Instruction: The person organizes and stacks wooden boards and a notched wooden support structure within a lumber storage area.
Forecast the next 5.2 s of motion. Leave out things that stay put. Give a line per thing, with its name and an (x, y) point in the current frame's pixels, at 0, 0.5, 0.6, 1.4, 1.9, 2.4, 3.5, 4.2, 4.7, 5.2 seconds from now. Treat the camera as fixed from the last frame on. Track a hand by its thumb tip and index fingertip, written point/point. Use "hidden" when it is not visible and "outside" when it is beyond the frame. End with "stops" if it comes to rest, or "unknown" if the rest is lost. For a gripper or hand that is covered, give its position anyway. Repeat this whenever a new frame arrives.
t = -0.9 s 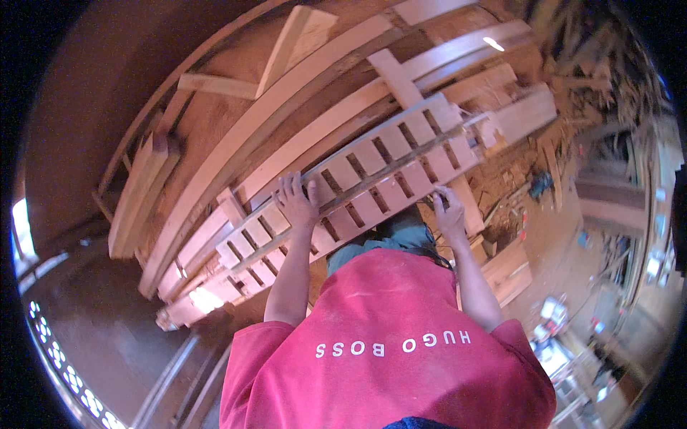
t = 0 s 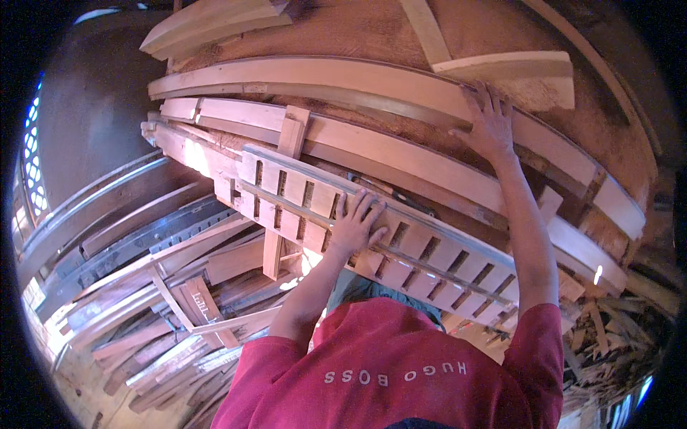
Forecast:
long notched wooden beam: (413, 91) (391, 82) (389, 80) (441, 60) (345, 45) stops
right hand: (457, 129)/(463, 86) (454, 116)/(441, 90) (455, 115)/(441, 89) (492, 74)/(487, 53) (459, 148)/(453, 128) (439, 183)/(426, 160) (455, 141)/(461, 142) (403, 140)/(404, 145) (472, 167)/(477, 166) (475, 172)/(480, 170)

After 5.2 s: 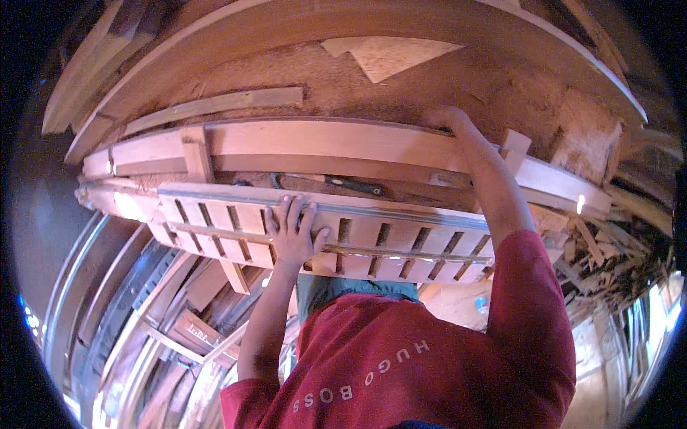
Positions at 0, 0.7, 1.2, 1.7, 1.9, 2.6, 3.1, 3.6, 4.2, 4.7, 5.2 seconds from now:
long notched wooden beam: (322, 144) (322, 144) (322, 144) (322, 144) (322, 144) (322, 144) (344, 111) (292, 127) (298, 81) (264, 98) (264, 98)
thin wooden strip: (209, 104) (209, 104) (161, 121) (112, 145) (103, 144) (118, 164) (108, 184) (108, 184) hidden hidden hidden
short flat wooden block: (196, 161) (196, 161) (218, 131) (215, 137) (216, 132) (210, 153) (206, 158) (199, 165) (204, 144) (219, 133) (216, 131)
left hand: (325, 229)/(310, 204) (333, 231)/(327, 200) (229, 129)/(210, 112) (225, 134)/(209, 117) (225, 131)/(210, 115) (220, 130)/(208, 114) (213, 124)/(205, 116) (204, 130)/(199, 123) (209, 129)/(203, 124) (225, 137)/(214, 120) (226, 145)/(199, 115)
right hand: (417, 120)/(423, 114) (285, 140)/(289, 119) (254, 102)/(249, 80) (213, 87)/(217, 66) (204, 62)/(209, 47) (278, 142)/(266, 112) (289, 135)/(277, 108) (268, 141)/(250, 101) (321, 87)/(314, 57) (320, 155)/(326, 130) (342, 177)/(349, 162)

